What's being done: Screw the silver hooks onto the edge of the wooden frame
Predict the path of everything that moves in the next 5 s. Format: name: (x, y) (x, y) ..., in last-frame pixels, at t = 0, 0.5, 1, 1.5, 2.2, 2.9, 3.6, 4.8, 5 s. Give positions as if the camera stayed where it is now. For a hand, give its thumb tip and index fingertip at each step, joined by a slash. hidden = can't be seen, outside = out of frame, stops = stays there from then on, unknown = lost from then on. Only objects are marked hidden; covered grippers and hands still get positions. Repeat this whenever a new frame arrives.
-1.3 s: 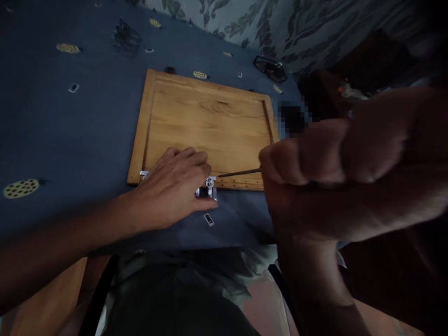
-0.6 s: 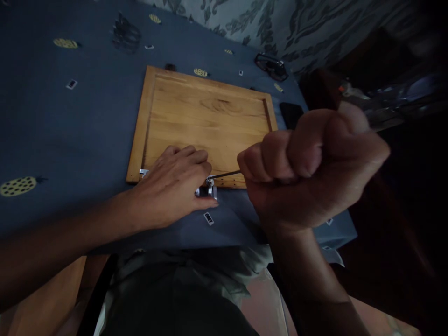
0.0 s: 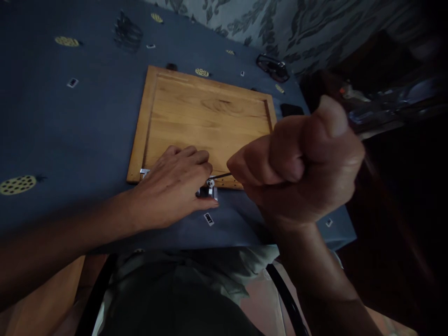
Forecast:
yellow and black screwdriver: (228, 175) (228, 175) (253, 175) (274, 184) (290, 191) (288, 194) hidden (285, 193) (285, 193)
left hand: (211, 198)/(203, 186) (212, 198)/(202, 186) (213, 198)/(201, 186) (211, 199)/(203, 185) (210, 199)/(201, 185) (190, 153)/(185, 162) (168, 133)/(170, 139) (214, 205)/(201, 182) (211, 200)/(201, 182)
right hand: (279, 108)/(287, 177) (272, 120)/(288, 177) unknown

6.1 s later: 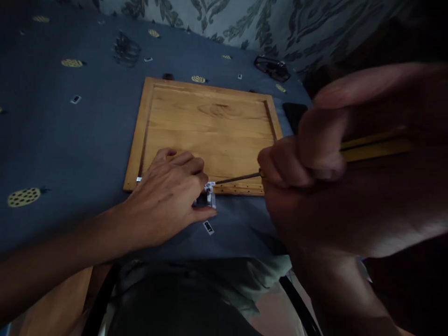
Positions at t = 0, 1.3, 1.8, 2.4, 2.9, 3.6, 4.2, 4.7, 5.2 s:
yellow and black screwdriver: hidden (255, 171) (255, 171) (255, 168) (261, 169) (259, 168) (284, 160) (272, 164) (263, 168)

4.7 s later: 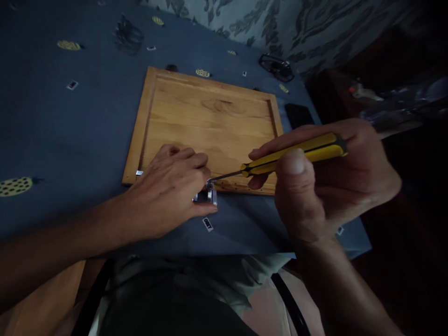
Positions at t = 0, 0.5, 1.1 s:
yellow and black screwdriver: (283, 161) (272, 164) (266, 162)

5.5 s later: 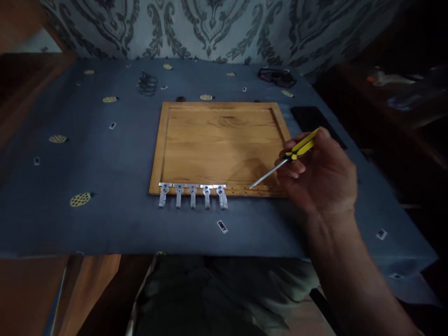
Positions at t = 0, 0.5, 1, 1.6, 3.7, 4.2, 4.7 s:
yellow and black screwdriver: (290, 157) (292, 155) (285, 155) (279, 155) (271, 154) hidden hidden
right hand: (313, 124)/(301, 141) (323, 132)/(305, 141) (308, 133)/(295, 144) (302, 134)/(291, 144) (283, 129)/(278, 139) unknown

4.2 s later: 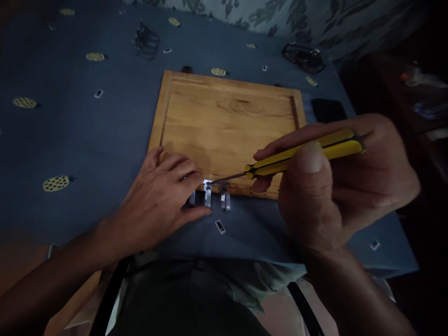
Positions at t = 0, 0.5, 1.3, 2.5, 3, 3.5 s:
yellow and black screwdriver: hidden hidden (259, 167) hidden hidden (299, 149)

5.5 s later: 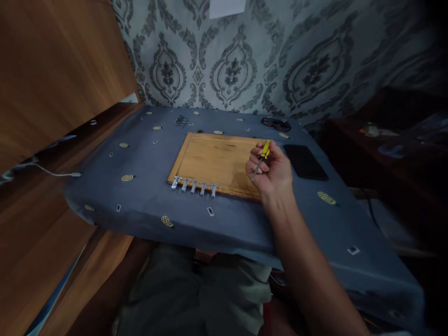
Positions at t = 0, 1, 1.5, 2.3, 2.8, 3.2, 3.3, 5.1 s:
yellow and black screwdriver: (262, 158) (239, 168) (240, 164) (233, 166) (238, 168) (238, 169) (238, 168) (224, 162)
silver metal hook: hidden hidden hidden hidden hidden hidden (178, 127) (214, 154)
right hand: (267, 136)/(259, 145) (244, 147)/(231, 148) (245, 148)/(233, 149) (257, 154)/(251, 155) (262, 155)/(258, 157) (263, 154)/(259, 157) (263, 154)/(259, 157) (222, 160)/(223, 156)

